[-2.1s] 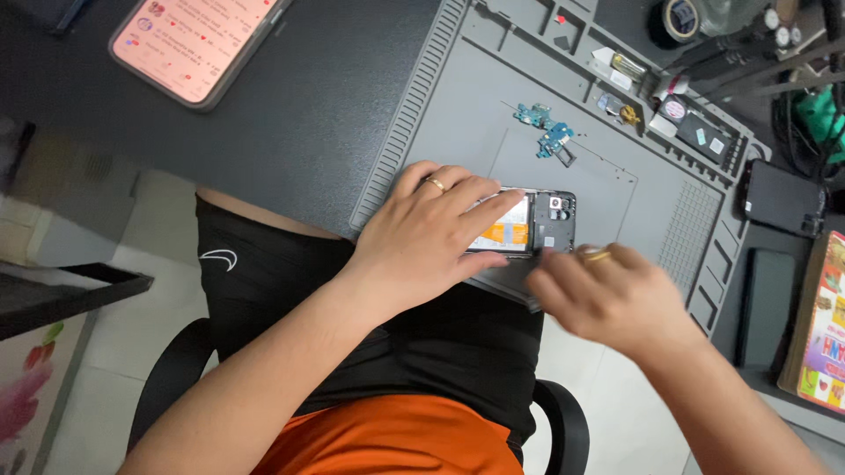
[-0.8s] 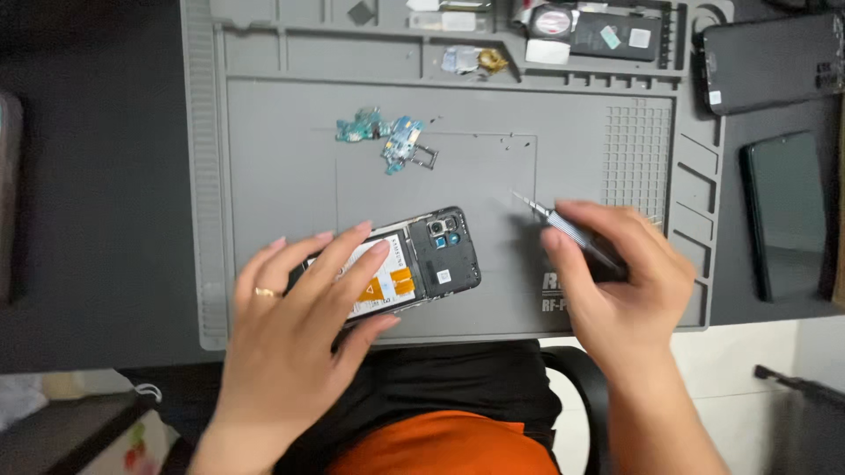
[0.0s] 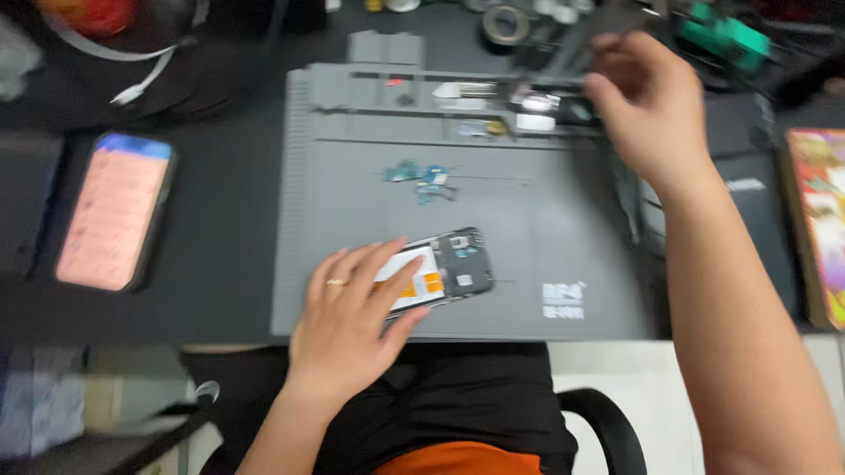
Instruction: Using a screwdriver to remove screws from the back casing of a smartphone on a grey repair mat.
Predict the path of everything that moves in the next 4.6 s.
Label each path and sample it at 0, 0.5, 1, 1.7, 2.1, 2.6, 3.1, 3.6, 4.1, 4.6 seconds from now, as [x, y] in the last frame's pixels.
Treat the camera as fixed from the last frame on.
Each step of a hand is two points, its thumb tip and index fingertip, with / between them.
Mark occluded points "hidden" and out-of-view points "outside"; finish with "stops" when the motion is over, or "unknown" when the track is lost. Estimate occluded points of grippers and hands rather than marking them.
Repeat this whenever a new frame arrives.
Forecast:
opened black smartphone with exposed battery: [416, 273] [416, 273] [416, 273] [416, 266] [426, 271] [409, 272] [417, 276] [417, 276] [416, 270] [432, 265]
grey precision screwdriver: [627, 201] [627, 201] [627, 201] [627, 201] [627, 201] [627, 201] [627, 201] [627, 201] [627, 201] [575, 186]
left hand: [424, 316]/[418, 270] [422, 303]/[410, 262] [428, 304]/[416, 259] [428, 301]/[419, 248] [416, 280]/[441, 247] [428, 312]/[420, 248] [429, 296]/[425, 284] [428, 315]/[420, 270] [433, 307]/[428, 242] [439, 304]/[449, 248]

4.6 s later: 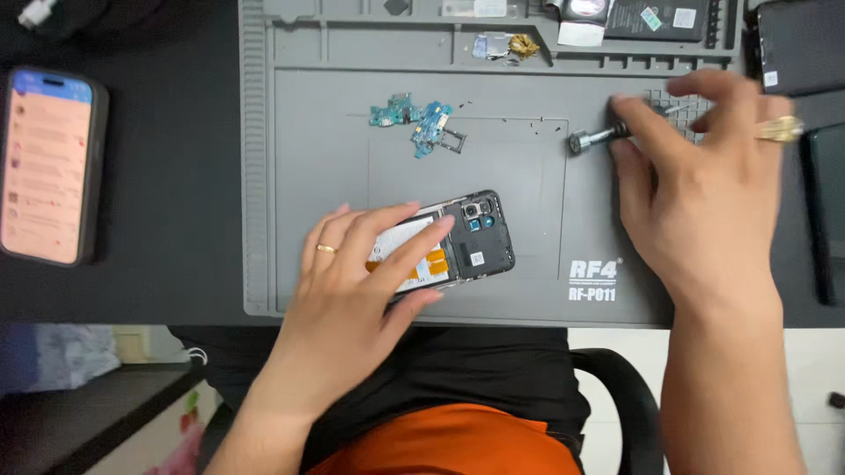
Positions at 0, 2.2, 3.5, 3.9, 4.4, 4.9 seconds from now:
opened black smartphone with exposed battery: [425, 247] [411, 245] [396, 225] [399, 234] [399, 241] [405, 241]
grey precision screwdriver: [618, 129] [726, 140] [539, 226] [561, 240] [475, 262] [484, 274]
left hand: [435, 291]/[445, 227] [377, 364]/[388, 313] [446, 291]/[445, 246] [451, 296]/[441, 249] [452, 303]/[438, 257] [456, 307]/[446, 259]
right hand: [635, 146]/[620, 116] [752, 140]/[739, 121] [543, 230]/[545, 227] [533, 233]/[580, 147] [510, 244]/[520, 233] [554, 279]/[488, 249]

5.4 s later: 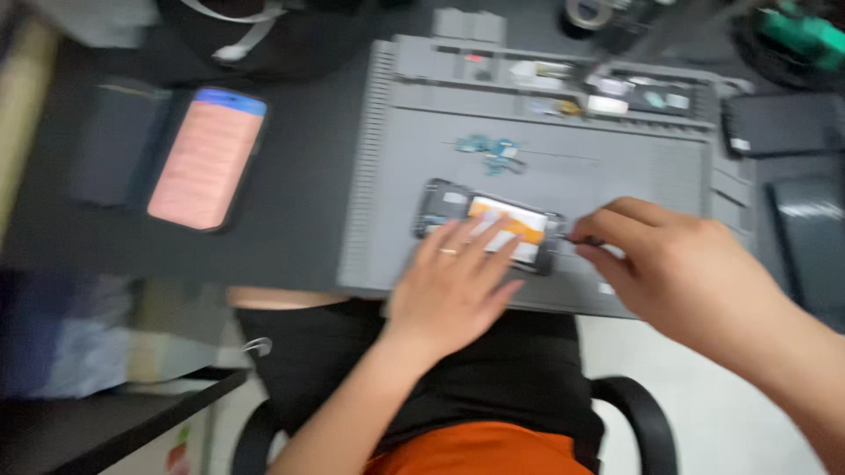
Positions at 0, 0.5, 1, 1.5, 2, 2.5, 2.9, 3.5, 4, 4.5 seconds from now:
opened black smartphone with exposed battery: [490, 227] [482, 217] [476, 215] [474, 228] stops
grey precision screwdriver: [588, 240] [596, 258] [577, 256] [562, 258] [585, 257] [559, 263] [569, 257] [571, 273] [575, 284] [579, 274]
left hand: [519, 289]/[519, 244] [510, 245]/[511, 260] [506, 250]/[494, 265] [497, 259]/[502, 261] [494, 255]/[501, 263] [505, 255]/[497, 268] [495, 252]/[497, 266] stops
right hand: [586, 255]/[583, 243] [578, 263]/[586, 265] [562, 261]/[584, 262] [556, 280]/[546, 249] [575, 272]/[565, 256] [566, 278]/[564, 265] [572, 266]/[571, 256] [567, 279]/[569, 273] [543, 282]/[602, 294] [549, 266]/[578, 269]

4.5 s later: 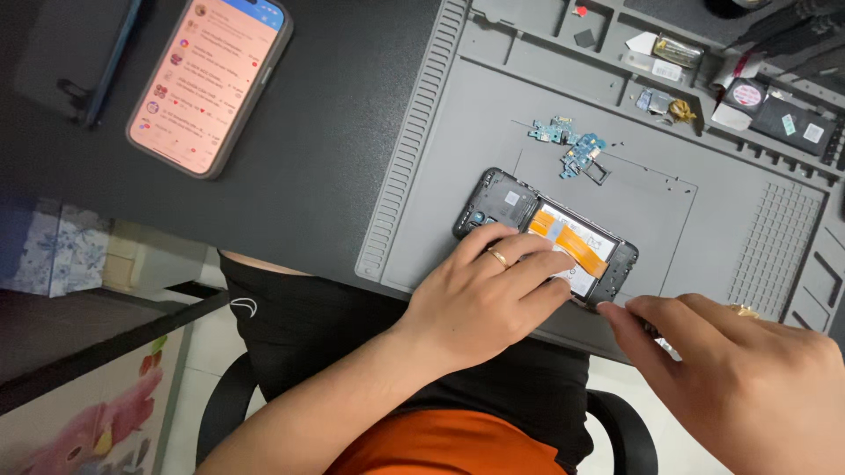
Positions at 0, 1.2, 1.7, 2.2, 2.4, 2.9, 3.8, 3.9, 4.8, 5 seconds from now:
grey precision screwdriver: [650, 326] hidden hidden [614, 324] [610, 322] [666, 336] [641, 324] hidden hidden hidden
left hand: [552, 277]/[553, 296] [550, 278]/[549, 302] [546, 270]/[545, 297] [550, 272]/[555, 288] [553, 276]/[562, 286] [553, 284]/[566, 295] [570, 287]/[568, 291] [578, 277]/[573, 291] [558, 313]/[590, 278] [590, 319]/[614, 271]
right hand: [614, 305]/[649, 319] [634, 325]/[613, 328] [604, 343]/[595, 302] [636, 345]/[622, 319] [634, 339]/[634, 333] [691, 347]/[639, 340] [626, 333]/[697, 375] [686, 357]/[667, 369] [636, 362]/[637, 342] [675, 363]/[633, 319]

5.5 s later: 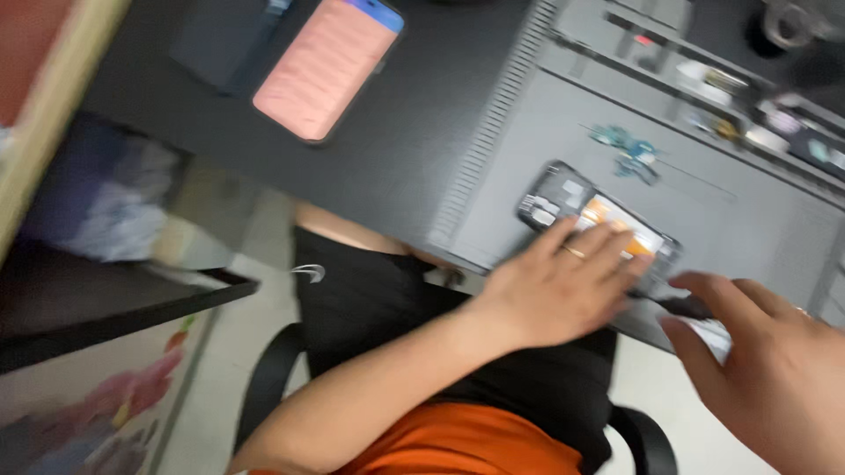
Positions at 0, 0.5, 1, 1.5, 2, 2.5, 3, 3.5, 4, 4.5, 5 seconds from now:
grey precision screwdriver: [693, 309] [740, 323] [727, 299] [722, 295] [730, 301] [741, 303] [733, 308] [721, 305] [730, 314] [742, 306] hidden
left hand: [634, 303]/[649, 261] [625, 309]/[633, 279] [563, 249]/[569, 200] [417, 169]/[327, 90] [387, 79]/outside [382, 82]/outside [489, 159]/[463, 87] [650, 303]/[668, 258] [649, 300]/[660, 262] [650, 299]/[660, 268] [648, 298]/[653, 268]
right hand: [674, 322]/[680, 288] [714, 329]/[710, 325] [723, 302]/[728, 291] [728, 300]/[724, 291] [723, 290]/[730, 290] [728, 301]/[735, 296] [729, 295]/[731, 312] [705, 294]/[713, 306] [725, 299]/[730, 318] [723, 284]/[735, 310] [691, 274]/[709, 286]

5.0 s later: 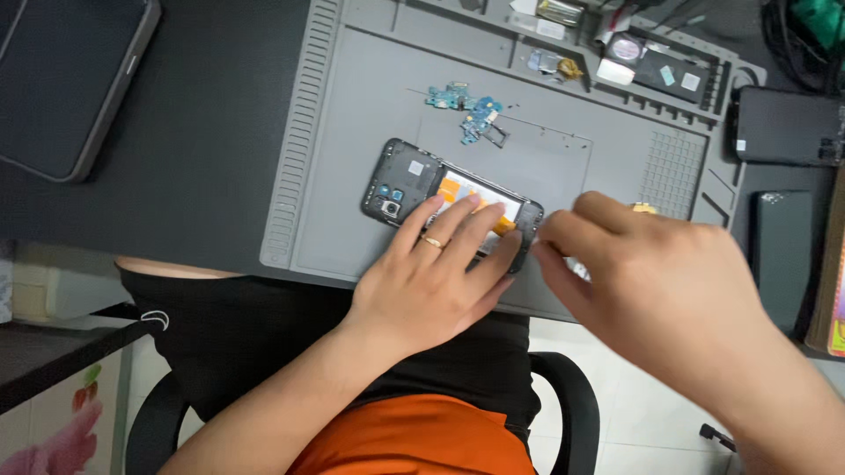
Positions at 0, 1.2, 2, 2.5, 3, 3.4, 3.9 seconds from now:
grey precision screwdriver: hidden [558, 260] [579, 244] [583, 245] [565, 239] [567, 237] [576, 245]
left hand: [513, 276]/[512, 243] [505, 277]/[506, 242] [504, 277]/[507, 242] [370, 221]/[352, 172] [327, 205]/[315, 165] stops
right hand: [547, 244]/[565, 254] [556, 287]/[551, 257] [572, 255]/[575, 245] [568, 238]/[585, 254] [563, 245]/[561, 238] [571, 253]/[549, 212] [568, 266]/[560, 246]

